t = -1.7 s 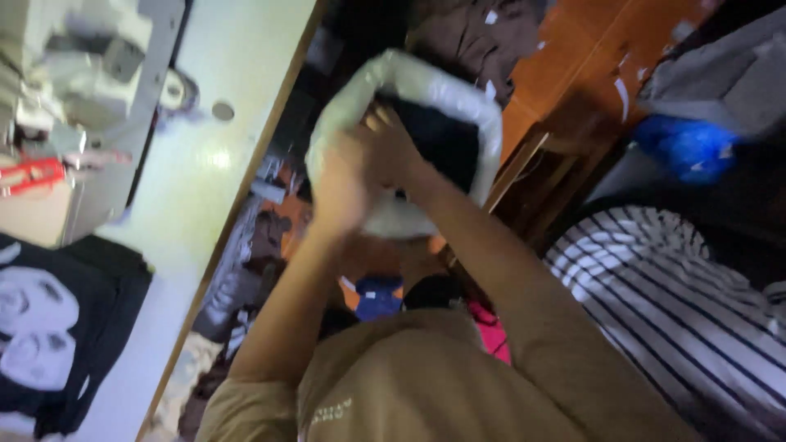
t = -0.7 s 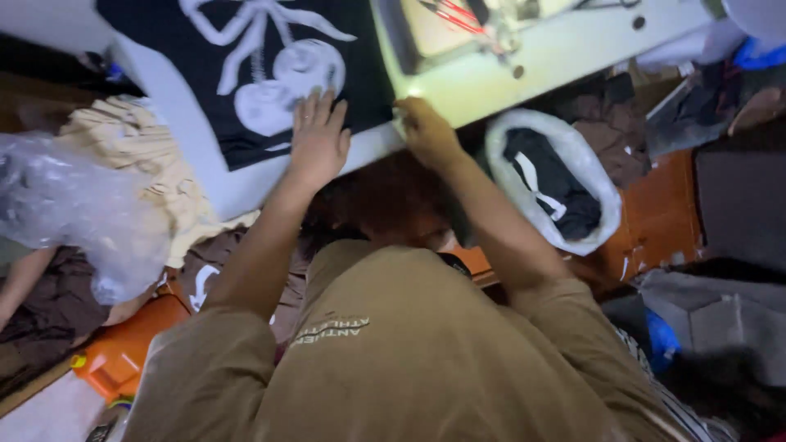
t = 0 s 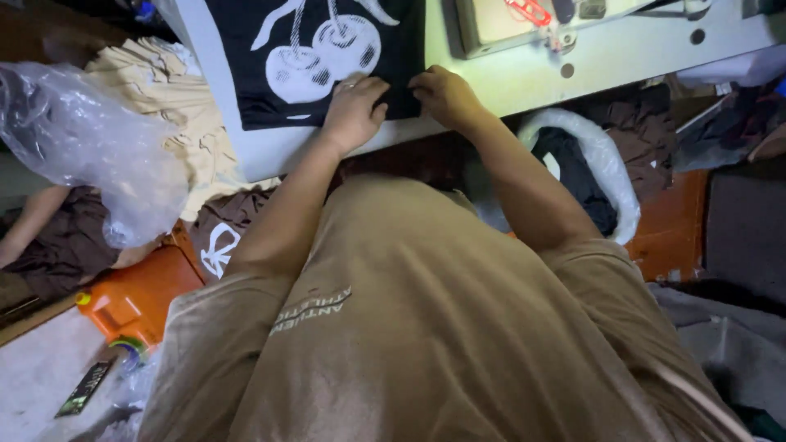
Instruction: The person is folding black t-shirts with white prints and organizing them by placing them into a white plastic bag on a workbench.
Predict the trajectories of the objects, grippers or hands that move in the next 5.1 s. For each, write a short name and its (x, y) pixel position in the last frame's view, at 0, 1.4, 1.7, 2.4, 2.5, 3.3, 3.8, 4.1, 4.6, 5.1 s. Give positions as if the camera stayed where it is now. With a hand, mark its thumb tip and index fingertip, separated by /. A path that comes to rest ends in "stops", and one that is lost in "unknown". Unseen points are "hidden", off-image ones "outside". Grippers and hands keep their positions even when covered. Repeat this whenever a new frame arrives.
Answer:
left hand: (383, 106)/(388, 86) (388, 70)/(400, 68) (386, 67)/(397, 65) (385, 58)/(390, 51) (387, 60)/(390, 50) (386, 57)/(389, 54) (390, 59)/(391, 55) (392, 57)/(390, 59) (391, 54)/(394, 53) (418, 89)/(410, 79)
right hand: (417, 92)/(410, 84) (425, 124)/(411, 99) (420, 102)/(412, 101) (424, 118)/(405, 98) (416, 106)/(412, 106) (416, 96)/(412, 98) (416, 95)/(417, 87) (423, 91)/(416, 92) (425, 110)/(414, 88) (424, 68)/(423, 74)

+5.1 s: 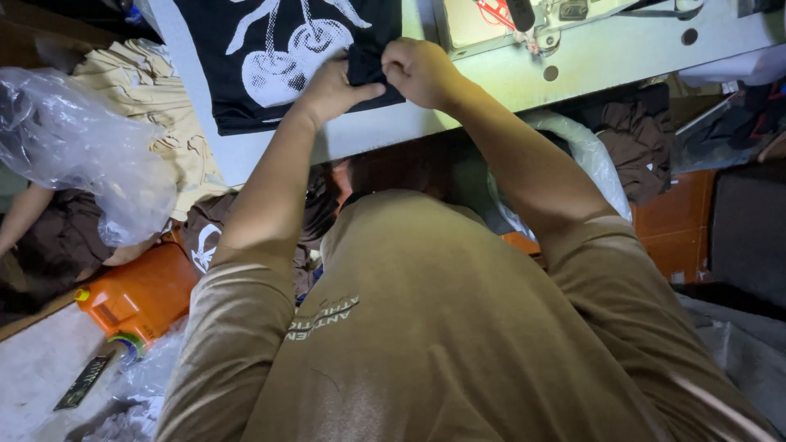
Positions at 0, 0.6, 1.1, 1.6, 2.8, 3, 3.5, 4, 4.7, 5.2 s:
stack of black t-shirts with white cherry and bow print: (295, 47) (290, 43) (292, 44) (296, 43) (289, 38) (291, 43) (295, 33) (294, 35) outside (282, 1)
left hand: (383, 89)/(377, 78) (378, 85)/(363, 59) (377, 77)/(372, 58) (346, 44)/(340, 46) (338, 37)/(325, 40) (340, 39)/(325, 41) (349, 41)/(323, 42) (380, 62)/(372, 38) outside (369, 109)/(359, 82)
right hand: (390, 67)/(390, 73) (384, 56)/(384, 63) (389, 59)/(390, 69) (394, 83)/(394, 90) (412, 95)/(395, 89) (415, 83)/(397, 63) (403, 75)/(392, 71) (372, 41)/(372, 48) (382, 44)/(375, 41) (406, 85)/(403, 84)

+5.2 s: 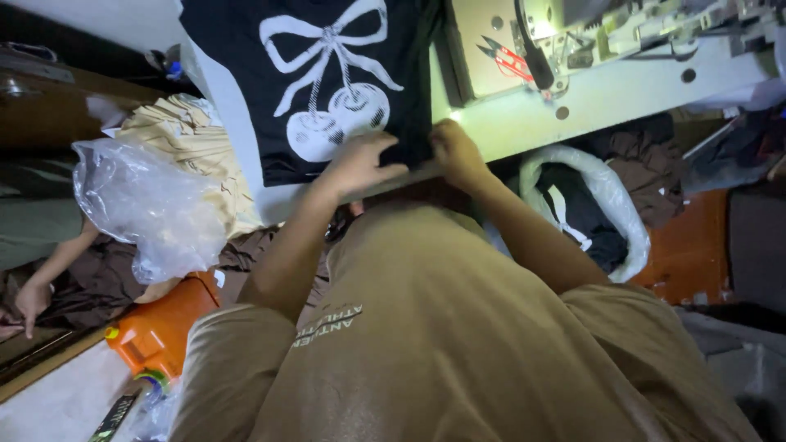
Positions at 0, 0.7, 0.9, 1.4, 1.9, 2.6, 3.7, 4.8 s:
stack of black t-shirts with white cherry and bow print: (329, 76) (341, 59) (337, 58) (340, 142) (337, 56) (340, 120) (317, 106) (344, 124)
left hand: (407, 164)/(396, 139) (250, 52)/(266, 67) (229, 47)/(238, 51) (203, 143)/(206, 142) (238, 127)/(243, 136) (270, 113)/(244, 80) (396, 129)/(391, 93) (310, 158)/(288, 127)
right hand: (434, 137)/(431, 136) (377, 47)/(387, 51) (377, 30)/(390, 21) (399, 121)/(414, 102) (399, 93)/(409, 100) (390, 107)/(404, 68) (449, 210)/(463, 197) (424, 197)/(432, 197)

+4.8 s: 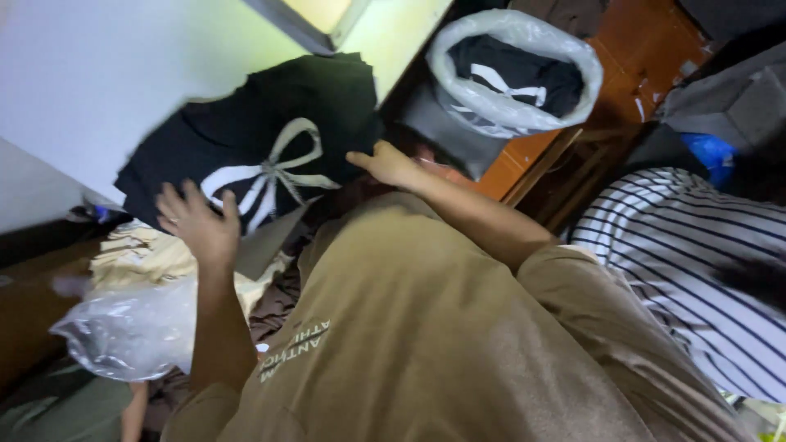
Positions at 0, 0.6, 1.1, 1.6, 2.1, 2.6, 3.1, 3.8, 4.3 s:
stack of black t-shirts with white cherry and bow print: (252, 147) (209, 120) (202, 141) stops
bundle of black t-shirts with white cherry and bow print: (516, 76) (516, 76) (516, 76) (516, 76) (517, 78) (502, 81) (516, 66) (546, 74) (189, 167)
left hand: (229, 195)/(188, 182) (157, 165)/(113, 144) (363, 187)/(363, 173) (507, 118)/(519, 86) (507, 120)/(485, 127) (471, 116)/(468, 120) (488, 84)/(489, 70) (461, 127)/(454, 119) (121, 198)/(99, 194)
right hand: (350, 155)/(361, 150) (332, 134)/(339, 129) (479, 173)/(481, 165) (542, 114)/(540, 105) (525, 114)/(520, 103) (522, 119)/(519, 91) (533, 99)/(529, 86) (613, 88)/(582, 72) (245, 107)/(226, 75)

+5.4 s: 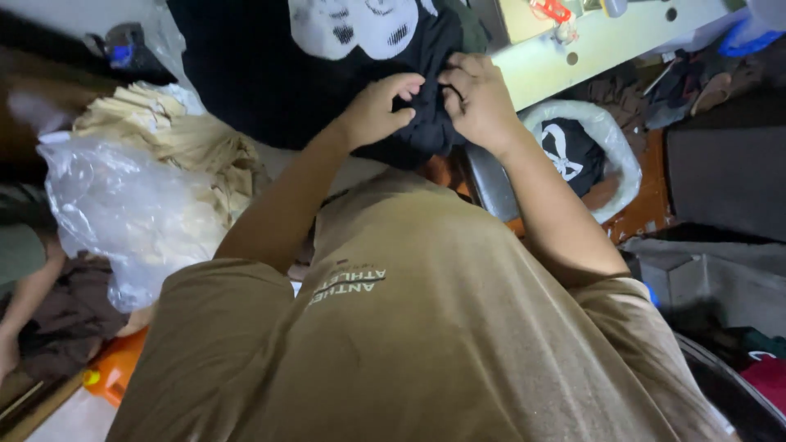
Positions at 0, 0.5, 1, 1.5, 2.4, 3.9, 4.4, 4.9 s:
bundle of black t-shirts with white cherry and bow print: (338, 68) (327, 65) (319, 69) (316, 84) (327, 103) stops
left hand: (410, 113)/(423, 82) (386, 94)/(394, 79) (411, 57)/(384, 66) (410, 67)/(392, 69) (399, 54)/(398, 41) (396, 44)/(398, 25) (403, 51)/(379, 38) (415, 81)/(411, 72)
right hand: (449, 90)/(440, 77) (434, 78)/(429, 86) (443, 87)/(421, 80) (441, 69)/(425, 67) (426, 108)/(416, 111) (428, 102)/(421, 101) (429, 97)/(407, 85) (431, 77)/(424, 81)

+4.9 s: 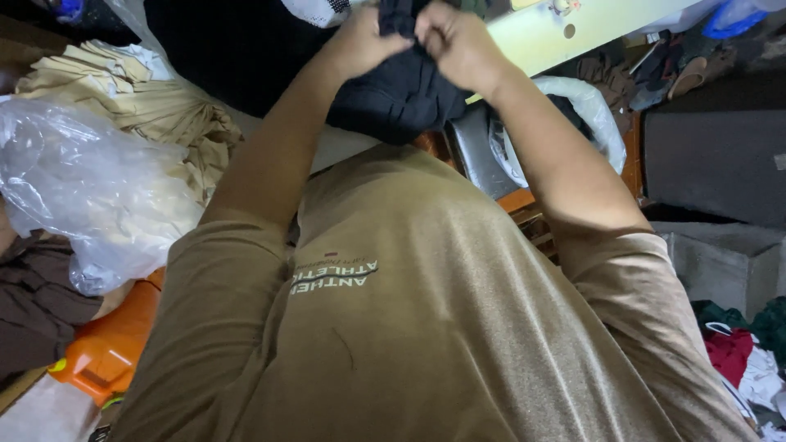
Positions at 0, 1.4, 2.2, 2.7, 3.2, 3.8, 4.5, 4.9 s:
bundle of black t-shirts with white cherry and bow print: (313, 59) (316, 53) (318, 49) (320, 46) (325, 50) (301, 22) stops
white plastic bag with rolled rim: (562, 130) (562, 130) (562, 130) (562, 130) (562, 130) (597, 119) (568, 129) (571, 128)
left hand: (411, 42)/(407, 31) (403, 11)/outside (416, 16)/outside unknown
right hand: (429, 37)/(422, 42) (447, 85)/(414, 67) outside/(439, 8) (426, 51)/(413, 53) (434, 18)/(435, 30) (537, 156)/(532, 150) (543, 160)/(553, 143) (537, 171)/(546, 146)

